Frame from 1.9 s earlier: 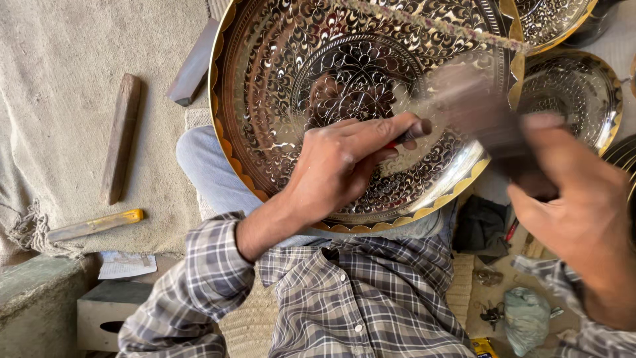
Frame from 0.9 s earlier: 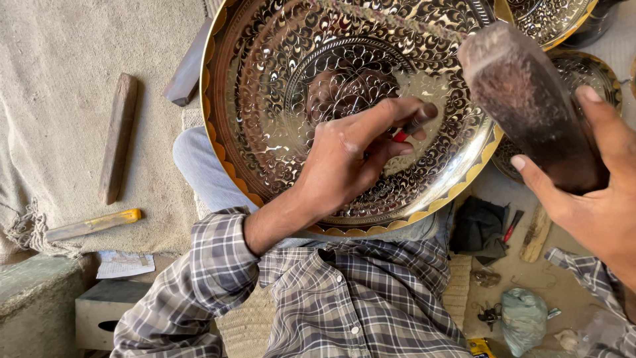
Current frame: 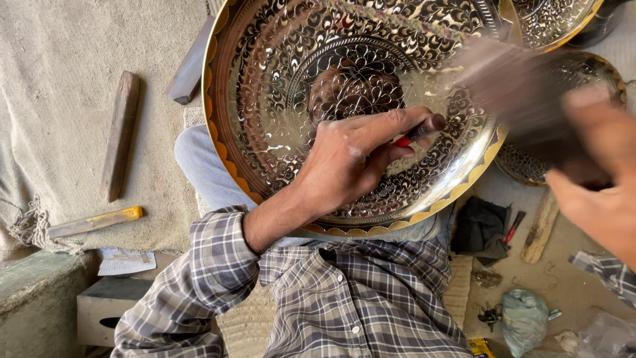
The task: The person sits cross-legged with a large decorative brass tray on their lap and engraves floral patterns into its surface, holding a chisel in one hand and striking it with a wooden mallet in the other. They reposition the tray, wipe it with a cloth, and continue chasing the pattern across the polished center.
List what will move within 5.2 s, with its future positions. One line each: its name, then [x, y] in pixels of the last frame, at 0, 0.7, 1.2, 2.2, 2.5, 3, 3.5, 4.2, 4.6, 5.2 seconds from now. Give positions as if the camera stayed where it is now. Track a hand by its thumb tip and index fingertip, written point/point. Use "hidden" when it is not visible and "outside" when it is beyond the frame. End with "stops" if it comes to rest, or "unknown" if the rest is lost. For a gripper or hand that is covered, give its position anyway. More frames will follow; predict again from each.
metal chisel with red band: [417, 132] [421, 148] [339, 99] [372, 103] [403, 122] [412, 159] [378, 103] [315, 121] [319, 139] [353, 109]
dark wooden mallet: [537, 111] [499, 145] [556, 124] [503, 71] [523, 118] [515, 173] [590, 137] [472, 25] [385, 88] [446, 60]
left hand: [397, 144]/[427, 112] [408, 148]/[450, 132] [358, 115]/[338, 72] [366, 120]/[375, 82] [382, 135]/[419, 99] [399, 167]/[443, 153] [366, 122]/[376, 84] [334, 127]/[312, 113] [334, 135]/[300, 122] [360, 124]/[353, 90]
right hand: [547, 172]/[577, 96] [520, 190]/[549, 146] [468, 181]/[510, 156] [540, 148]/[542, 75] [524, 175]/[556, 123] [487, 200]/[551, 175] [537, 150]/[556, 146] [528, 80]/[468, 42] [492, 105]/[410, 44] [537, 84]/[487, 23]

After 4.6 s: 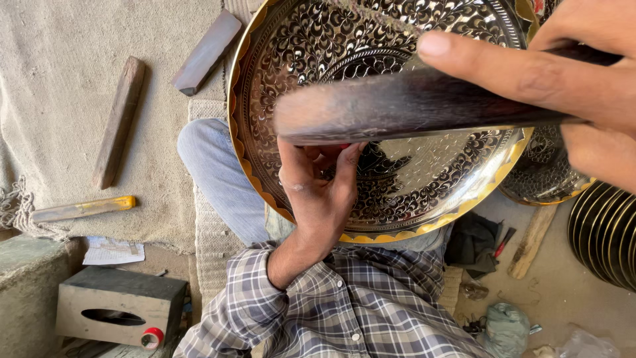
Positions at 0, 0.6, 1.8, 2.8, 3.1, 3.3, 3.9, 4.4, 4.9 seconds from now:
metal chisel with red band: [343, 146] [381, 120] [372, 120] [412, 151] [422, 165] [413, 134] [401, 124] [349, 136] [336, 142]
dark wooden mallet: [417, 102] [476, 81] [479, 88] [489, 149] [498, 168] [519, 159] [528, 108] [441, 104] [415, 101]
left hand: [357, 143]/[326, 128] [386, 135]/[385, 102] [380, 137]/[375, 104] [397, 159]/[431, 137] [395, 159]/[449, 150] [398, 153]/[436, 120] [381, 133]/[407, 104] [355, 137]/[344, 115] [349, 140]/[321, 133]
right hand: [518, 128]/[452, 64] [560, 112]/[524, 51] [568, 130]/[539, 69] [521, 189]/[561, 135] [499, 209]/[553, 165] [517, 200]/[575, 162] [518, 176]/[548, 127] [518, 137]/[502, 103] [531, 107]/[445, 73]

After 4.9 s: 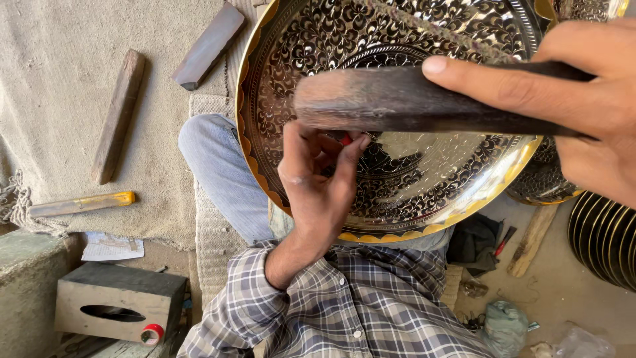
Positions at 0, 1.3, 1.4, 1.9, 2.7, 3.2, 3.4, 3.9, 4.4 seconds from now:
metal chisel with red band: [346, 140] [438, 134] [435, 141] [453, 178] [390, 126] [428, 156] [436, 169] [405, 127] [375, 139]
dark wooden mallet: [427, 99] [617, 114] [512, 139] [580, 222] [624, 153] [502, 159] [498, 173] [517, 147] [466, 117]
left hand: [358, 138]/[330, 131] [413, 146]/[444, 123] [418, 149]/[451, 127] [431, 183]/[480, 171] [393, 143]/[389, 108] [410, 160]/[449, 142] [404, 172]/[459, 156] [397, 139]/[415, 108] [377, 143]/[375, 113]
right hand: [546, 108]/[461, 71] [547, 164]/[562, 128] [547, 182]/[577, 139] [505, 222]/[577, 202] [559, 167]/[571, 170] [523, 198]/[584, 142] [513, 215]/[569, 178] [535, 185]/[580, 142] [547, 149]/[535, 74]

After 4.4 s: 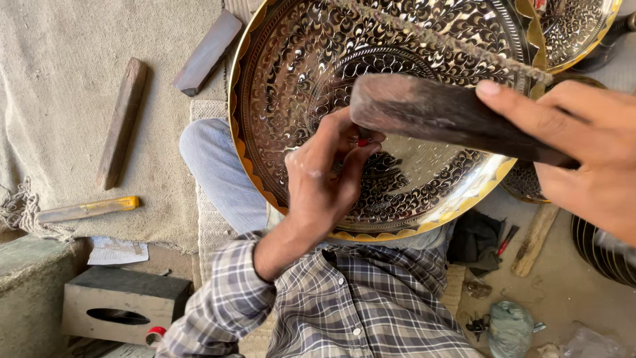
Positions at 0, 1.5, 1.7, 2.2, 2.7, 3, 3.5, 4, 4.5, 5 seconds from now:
metal chisel with red band: [364, 138] [356, 128] [356, 127] [365, 127] [355, 99] [406, 123] [414, 137] [414, 137] [296, 43] [189, 112]
dark wooden mallet: [452, 114] [449, 88] [464, 55] [462, 87] [538, 95] [543, 164] [582, 222] [586, 153] [548, 162] [470, 218]
left hand: [367, 143]/[362, 113] [375, 137]/[354, 118] [376, 138]/[356, 117] [377, 136]/[365, 114] [366, 118]/[358, 82] [394, 143]/[418, 108] [396, 149]/[433, 124] [392, 149]/[433, 126] [307, 71]/[309, 25] [207, 95]/[191, 116]
right hand: [533, 144]/[515, 71] [541, 128]/[501, 68] [554, 122]/[518, 55] [568, 119]/[510, 64] [575, 162]/[596, 99] [512, 202]/[577, 172] [526, 208]/[563, 202] [510, 201]/[589, 151] [498, 197]/[578, 150] [459, 186]/[493, 155]

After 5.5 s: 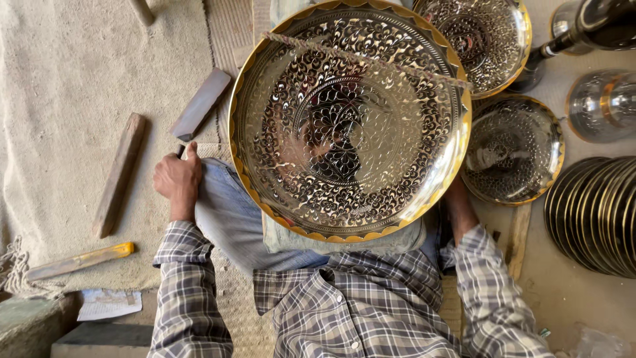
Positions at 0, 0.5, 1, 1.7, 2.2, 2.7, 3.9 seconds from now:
brass tray with fully engraved center: [349, 121] [349, 121] [349, 121] [372, 116] [545, 40] [623, 104] [481, 51]
braided rope: [366, 61] [399, 90] [296, 34] stops
left hand: [198, 130]/[178, 155] [190, 129]/[181, 167] [188, 128]/[180, 165] [185, 130]/[175, 165] [187, 128]/[176, 166] [194, 125]/[172, 152] [194, 125]/[177, 150]
right hand: [417, 115]/[422, 102] outside [436, 0]/outside [519, 93]/[473, 76] outside outside [559, 55]/[522, 46]

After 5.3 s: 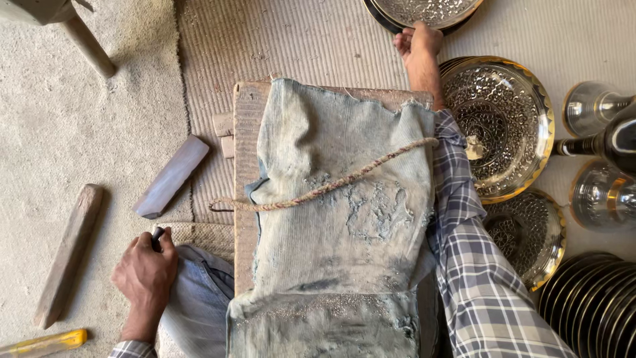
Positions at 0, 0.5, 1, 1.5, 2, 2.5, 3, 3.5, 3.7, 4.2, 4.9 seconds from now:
metal chisel with red band: [157, 237] [154, 244] [145, 269] [142, 280] [140, 288] [138, 291] outside [199, 324] [217, 323] outside outside
brass tray with plain polished center: [429, 6] [462, 41] [555, 141] outside [376, 303] [353, 289] [353, 289] [354, 289] [360, 292] [363, 313] outside
dark grey wiping cloth: [458, 343] [458, 343] [458, 343] [458, 343] [458, 343] [458, 343] [446, 340] [514, 327] [410, 264] [423, 223] [563, 251]
left hand: [167, 224]/[155, 238] [166, 229]/[155, 245] [155, 255]/[142, 267] [151, 267]/[138, 277] [149, 271]/[134, 284] [148, 262]/[140, 284] outside/[205, 336] [224, 335]/[231, 315] [240, 331]/[251, 314] outside/[272, 335] outside

